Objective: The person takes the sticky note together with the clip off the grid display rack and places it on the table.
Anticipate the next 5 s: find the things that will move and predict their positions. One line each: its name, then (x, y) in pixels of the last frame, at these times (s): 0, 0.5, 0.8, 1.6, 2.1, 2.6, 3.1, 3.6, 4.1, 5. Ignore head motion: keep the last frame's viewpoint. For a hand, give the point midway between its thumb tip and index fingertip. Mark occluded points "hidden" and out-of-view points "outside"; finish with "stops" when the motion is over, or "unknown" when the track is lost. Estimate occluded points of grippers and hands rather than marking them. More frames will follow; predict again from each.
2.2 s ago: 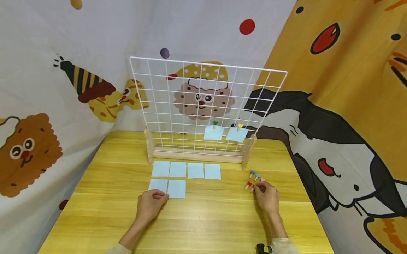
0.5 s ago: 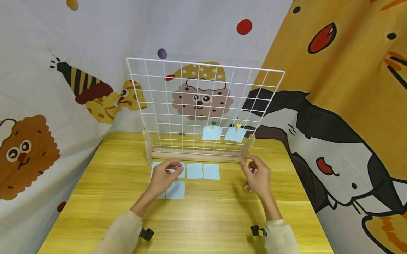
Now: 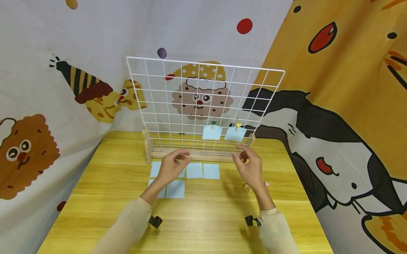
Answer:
left hand: (191, 157) (197, 148) (199, 145) (205, 140) stops
right hand: (235, 151) (229, 144) (226, 140) (217, 130) (215, 127) (214, 126) (214, 127) (215, 126) (215, 125) (217, 123)

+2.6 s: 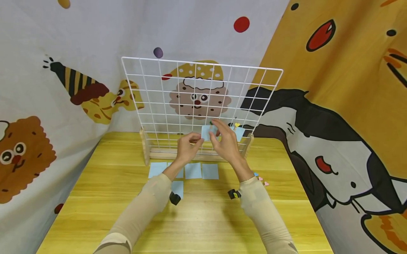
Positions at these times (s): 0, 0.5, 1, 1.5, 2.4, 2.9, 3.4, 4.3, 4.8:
light blue sticky note: (208, 133) (208, 132) (208, 132) (208, 132) (209, 135) (206, 137) (198, 142) (187, 158) (187, 172)
green heart clip: (211, 124) (211, 124) (211, 125) (211, 126) (212, 125) (216, 128) (224, 138) (241, 162) (251, 176)
left hand: (203, 139) (203, 138) (203, 138) (203, 138) (202, 140) (200, 144) (191, 149) (180, 166) (181, 181)
right hand: (212, 127) (212, 127) (213, 126) (213, 125) (215, 123) (217, 127) (226, 140) (243, 163) (253, 176)

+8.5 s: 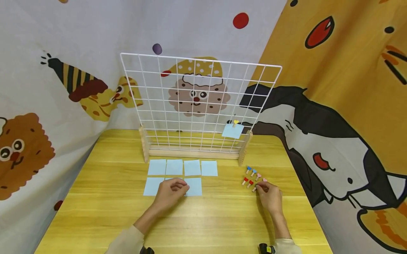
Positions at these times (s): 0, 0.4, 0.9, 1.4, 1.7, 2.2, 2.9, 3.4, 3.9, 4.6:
left hand: (189, 188) (194, 181) (203, 168) (214, 153) (217, 147) (221, 141) (223, 138) (225, 136) stops
right hand: (259, 186) (258, 186) (259, 176) (252, 154) (249, 146) (243, 134) (238, 125) stops

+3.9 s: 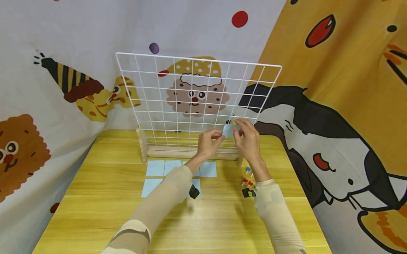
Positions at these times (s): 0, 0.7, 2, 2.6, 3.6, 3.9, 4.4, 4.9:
light blue sticky note: (230, 131) (230, 131) (231, 132) (229, 136) (206, 151) (204, 161) (203, 176) (207, 187)
yellow heart clip: (234, 123) (234, 125) (235, 125) (239, 127) (251, 154) (253, 163) (259, 176) (264, 184)
left hand: (225, 135) (225, 135) (224, 136) (221, 140) (200, 158) (197, 168) (197, 183) (201, 194)
right hand: (236, 124) (236, 125) (237, 124) (242, 126) (253, 154) (257, 163) (262, 175) (266, 185)

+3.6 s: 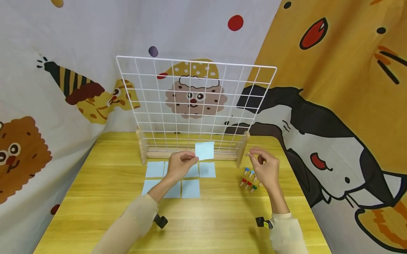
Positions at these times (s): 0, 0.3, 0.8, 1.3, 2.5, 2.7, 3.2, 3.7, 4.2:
light blue sticky note: (205, 150) (202, 160) (202, 176) (206, 186) (209, 188) stops
yellow heart clip: (249, 154) (251, 162) (257, 175) (262, 183) (263, 194) (262, 194) (261, 193) stops
left hand: (198, 158) (196, 168) (196, 183) (200, 194) (204, 196) stops
right hand: (250, 154) (255, 162) (260, 175) (264, 184) (268, 193) (267, 193) (265, 192) (264, 190) (263, 189)

